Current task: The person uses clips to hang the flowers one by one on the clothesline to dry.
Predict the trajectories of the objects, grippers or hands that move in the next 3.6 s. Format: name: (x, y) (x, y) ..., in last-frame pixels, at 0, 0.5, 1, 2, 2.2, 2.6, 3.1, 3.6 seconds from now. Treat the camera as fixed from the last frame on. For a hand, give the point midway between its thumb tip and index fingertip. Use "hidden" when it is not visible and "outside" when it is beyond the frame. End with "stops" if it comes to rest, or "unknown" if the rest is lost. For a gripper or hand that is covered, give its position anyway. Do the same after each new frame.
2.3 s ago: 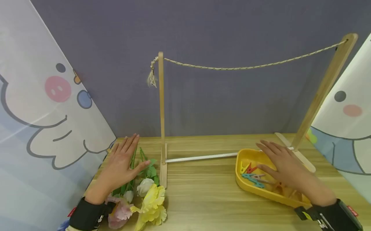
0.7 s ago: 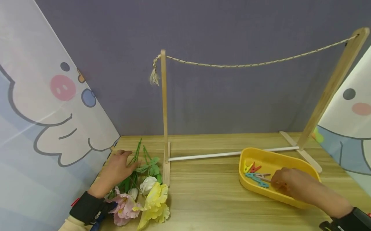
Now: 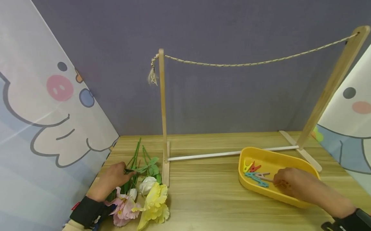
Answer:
yellow iris flower: (155, 201) (153, 204) (153, 209) (156, 202) (168, 194) (184, 177) (192, 164) (189, 150)
orange clip: hidden hidden (275, 174) (261, 150) (261, 145) (267, 132) (267, 112) (239, 80)
left hand: (126, 177) (128, 169) (135, 158) (161, 148) (167, 143) (182, 134) (194, 119) (191, 98)
right hand: (284, 193) (279, 191) (273, 183) (263, 154) (265, 146) (271, 132) (273, 110) (244, 74)

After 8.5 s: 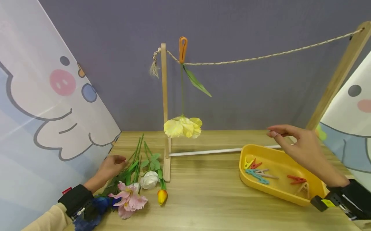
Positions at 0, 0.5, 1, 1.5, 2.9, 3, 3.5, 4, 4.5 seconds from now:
light blue iris flower: (87, 220) (87, 220) (87, 220) (87, 220) (91, 214) (91, 213) (98, 205) (103, 191) (117, 192)
pale pink clip with hook: (263, 173) (263, 173) (263, 173) (263, 173) (266, 160) (267, 158) (264, 152) (262, 143) (255, 141)
left hand: (122, 163) (121, 165) (119, 170) (118, 170) (117, 158) (117, 156) (112, 147) (105, 132) (116, 131)
right hand: (274, 134) (270, 160) (269, 174) (270, 178) (271, 163) (271, 161) (270, 154) (268, 145) (261, 141)

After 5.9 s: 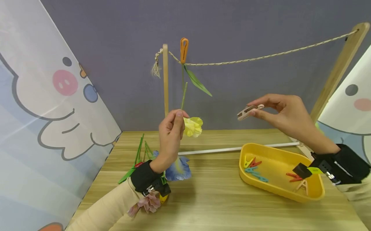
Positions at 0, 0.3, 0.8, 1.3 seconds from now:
light blue iris flower: (178, 168) (187, 165) (196, 158) (206, 151)
pale pink clip with hook: (249, 112) (246, 101) (242, 78) (231, 50)
left hand: (183, 116) (192, 113) (202, 102) (208, 95)
right hand: (255, 111) (252, 100) (250, 72) (235, 43)

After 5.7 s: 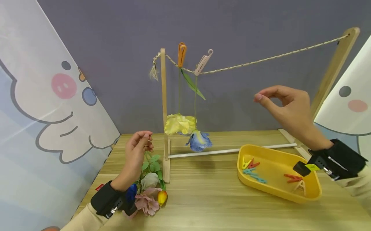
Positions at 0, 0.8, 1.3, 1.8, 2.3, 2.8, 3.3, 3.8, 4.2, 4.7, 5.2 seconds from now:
dark blue tulip: hidden hidden hidden hidden (123, 181) (123, 181) (123, 181) (124, 180) (124, 178) (125, 171) (123, 159)
red clip: (253, 165) (253, 165) (253, 165) (253, 165) (253, 165) (253, 162) (256, 160) (258, 158) (260, 155) (257, 152) (255, 147)
left hand: (147, 135) (129, 152) (129, 158) (130, 162) (130, 166) (129, 167) (130, 166) (129, 166) (129, 163) (127, 156) (120, 142)
right hand: (262, 97) (263, 139) (261, 161) (262, 171) (258, 167) (260, 170) (260, 169) (261, 167) (261, 163) (258, 157) (257, 148)

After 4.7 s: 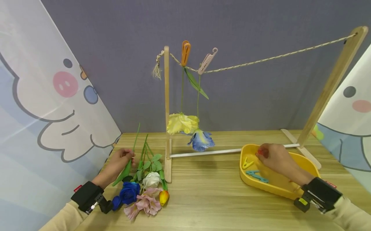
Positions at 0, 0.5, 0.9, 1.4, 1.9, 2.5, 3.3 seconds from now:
dark blue tulip: (126, 171) (126, 159) (129, 148) (144, 138) (169, 141) (201, 138) (218, 126)
red clip: (261, 153) (259, 147) (258, 137) (258, 125) (256, 111) (246, 87) (237, 59)
left hand: (129, 155) (122, 142) (126, 134) (143, 125) (171, 129) (204, 131) (222, 115)
right hand: (261, 158) (260, 148) (259, 138) (259, 123) (257, 108) (247, 81) (239, 47)

